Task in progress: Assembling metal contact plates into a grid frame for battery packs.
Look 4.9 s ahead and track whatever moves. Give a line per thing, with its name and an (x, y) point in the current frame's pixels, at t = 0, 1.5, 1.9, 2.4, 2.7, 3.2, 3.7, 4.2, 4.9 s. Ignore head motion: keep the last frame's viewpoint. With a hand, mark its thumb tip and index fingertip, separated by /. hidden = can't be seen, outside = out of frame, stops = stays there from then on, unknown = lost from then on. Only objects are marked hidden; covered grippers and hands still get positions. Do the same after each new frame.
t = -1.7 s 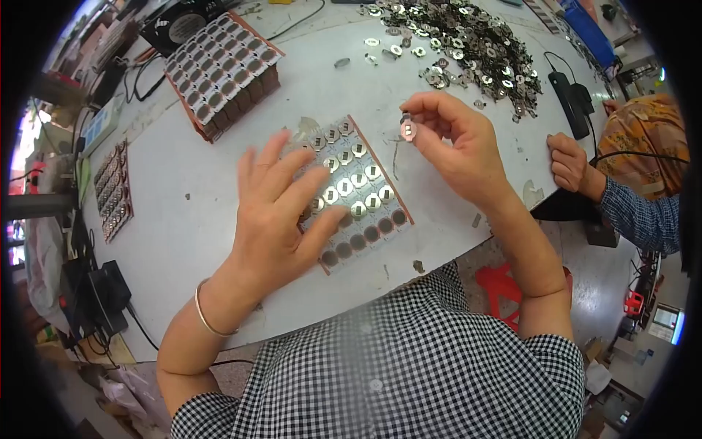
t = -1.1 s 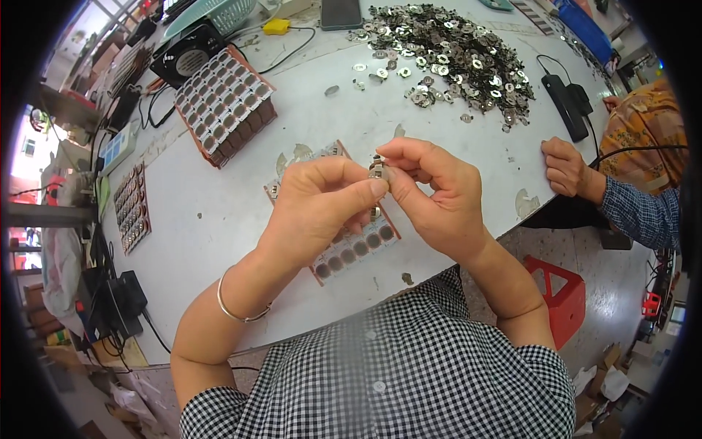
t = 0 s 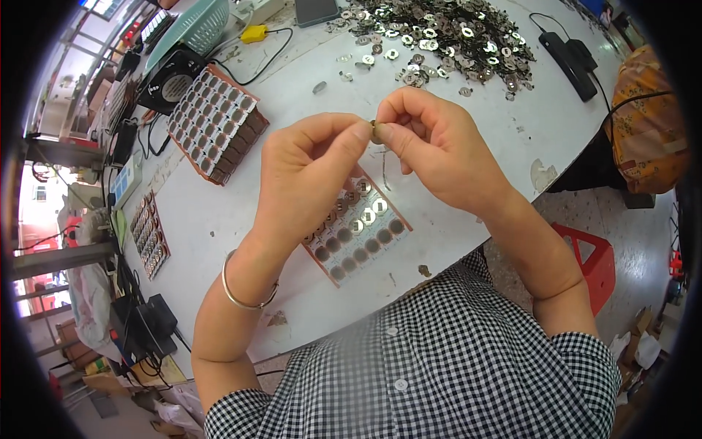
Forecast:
round metal contact plate: (376, 132) (363, 145) (387, 142) (408, 149) (408, 172) (349, 232) (346, 236) (344, 236) hidden
round metal contact plate: (374, 132) (357, 141) (359, 127) (376, 116) stops
left hand: (361, 130)/(366, 134) (344, 138)/(348, 132) (355, 120)/(340, 137) (341, 104)/(324, 111) (278, 205)/(274, 183) (328, 217)/(313, 167) stops
right hand: (378, 130)/(380, 131) (373, 138)/(379, 142) (384, 133)/(382, 133) (411, 147)/(393, 138) (408, 171)/(400, 157) (358, 228)/(349, 220) (358, 227)/(349, 223) (360, 233)/(340, 227) (361, 244)/(338, 235)

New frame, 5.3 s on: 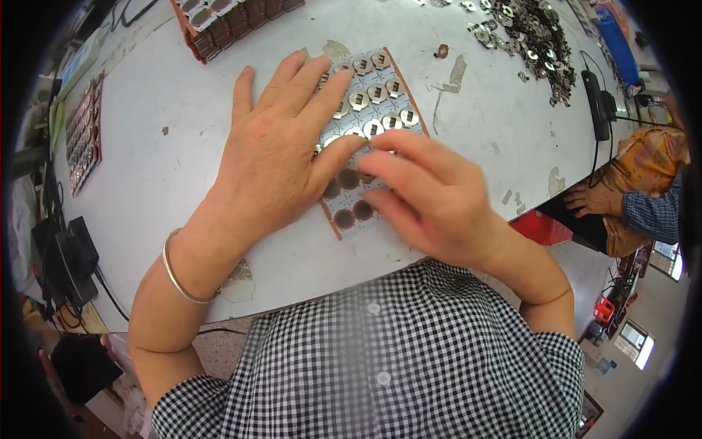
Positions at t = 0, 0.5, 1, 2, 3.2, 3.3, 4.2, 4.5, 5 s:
round metal contact plate: (442, 52) (442, 52) (450, 85) (351, 186) (341, 180) stops
round metal contact plate: hidden hidden hidden hidden hidden (479, 35) (440, 156) (437, 155) (389, 183)
round metal contact plate: hidden hidden hidden hidden hidden (481, 35) (447, 60) stops
left hand: (343, 135)/(342, 71) (330, 138)/(328, 73) (307, 123)/(297, 73) (324, 126)/(306, 74) (312, 124)/(298, 75) (310, 126)/(298, 76) (307, 131)/(297, 77) (303, 127)/(296, 74) (318, 125)/(303, 72)
right hand: (387, 179)/(366, 158) (456, 43)/(444, 32) (460, 83)/(450, 71) (372, 182)/(361, 171) (481, 40)/(490, 17) (469, 33)/(484, 14) (477, 136)/(469, 118) (451, 157)/(439, 137) (402, 188)/(394, 176)

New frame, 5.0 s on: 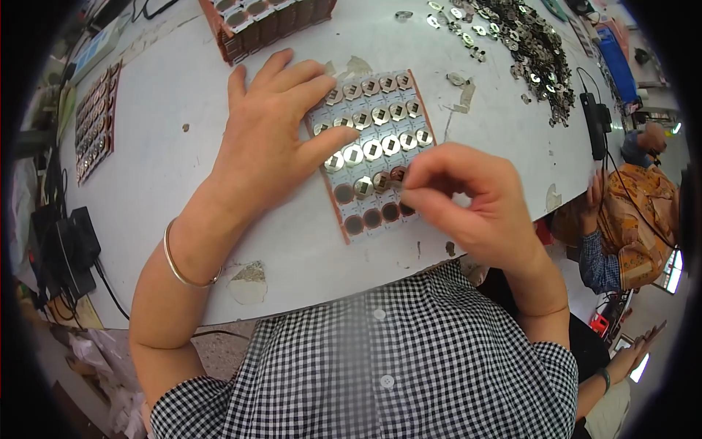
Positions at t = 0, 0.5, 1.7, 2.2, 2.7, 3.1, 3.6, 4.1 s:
round metal contact plate: (403, 190) (378, 175) (339, 193) (339, 190) (322, 188) stops
round metal contact plate: hidden hidden hidden hidden hidden (472, 60) (433, 131) (435, 128)
left hand: (335, 134)/(325, 82) (340, 130)/(330, 78) (351, 131)/(328, 90) (343, 130)/(329, 80) (323, 126)/(316, 80) stops
right hand: (415, 195)/(409, 183) (395, 166)/(385, 164) (357, 197)/(342, 182) (356, 201)/(341, 186) (466, 84)/(462, 62) (472, 73)/(470, 69) (460, 128)/(451, 104) (452, 119)/(446, 107)

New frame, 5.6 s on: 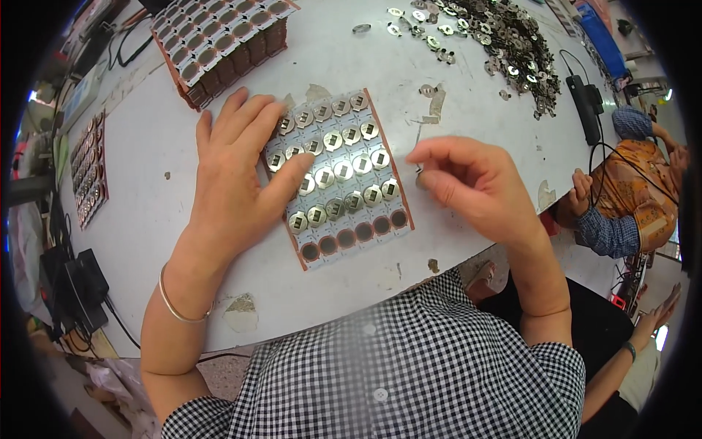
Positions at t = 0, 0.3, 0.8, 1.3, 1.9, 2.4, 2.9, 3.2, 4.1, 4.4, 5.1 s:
round metal contact plate: (421, 176) hidden hidden hidden (489, 200) (396, 198) stops
round metal contact plate: (361, 29) (361, 29) (361, 29) (361, 29) (361, 29) (361, 29) (361, 29) (361, 29) (361, 29) (360, 33) (377, 73)
left hand: (293, 162)/(284, 106) (326, 224)/(316, 148) (327, 242)/(345, 162) (320, 234)/(335, 158) (348, 214)/(361, 151) (327, 197)/(345, 143) unknown
right hand: (429, 179)/(416, 165) (529, 148)/(534, 114) (664, 217)/(670, 219) (671, 226)/(675, 233) (505, 198)/(499, 174) (407, 202)/(399, 191) (401, 193)/(393, 180) (402, 195)/(390, 177) (401, 45)/(392, 32) (365, 25)/(362, 16) (380, 76)/(373, 69)

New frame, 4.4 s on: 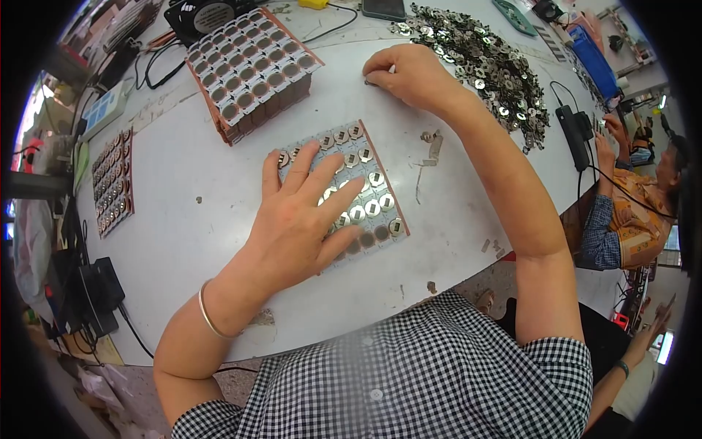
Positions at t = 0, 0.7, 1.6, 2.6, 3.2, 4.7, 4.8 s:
round metal contact plate: (428, 137) (428, 137) (428, 137) (428, 137) (430, 144) (372, 238) (371, 238)
round metal contact plate: (369, 80) (383, 123) (382, 232) (388, 230) stops
left hand: (347, 229)/(355, 183) (348, 227)/(349, 172) (348, 223)/(346, 171) (345, 227)/(341, 173) (349, 227)/(344, 177) (337, 215)/(347, 168) (339, 216)/(348, 170)
right hand: (373, 73)/(370, 63) (386, 124)/(380, 117) (394, 228)/(380, 213) (450, 134)/(440, 115) (434, 134)/(432, 137) (382, 235)/(373, 226) (383, 234)/(374, 225)

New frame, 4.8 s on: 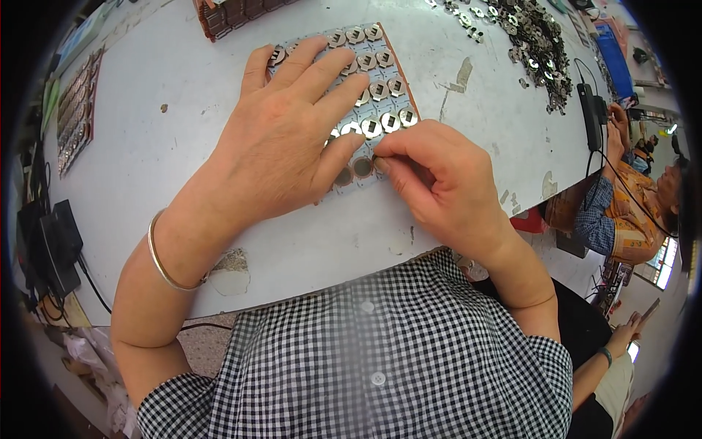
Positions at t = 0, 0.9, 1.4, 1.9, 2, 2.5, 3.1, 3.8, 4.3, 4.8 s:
round metal contact plate: hidden hidden hidden (471, 35) (484, 49) (448, 95) (448, 108) (370, 168) stops
left hand: (339, 132)/(358, 76) (320, 143)/(335, 84) (335, 143)/(346, 81) unknown
right hand: (393, 161)/(383, 147) (470, 124)/(488, 95) (512, 105)/(515, 83) (473, 42)/(473, 28) (482, 40)/(481, 28) (457, 81)/(455, 89) (451, 103)/(452, 112) (388, 168)/(372, 157) (378, 169)/(367, 155) (375, 178)/(366, 150)

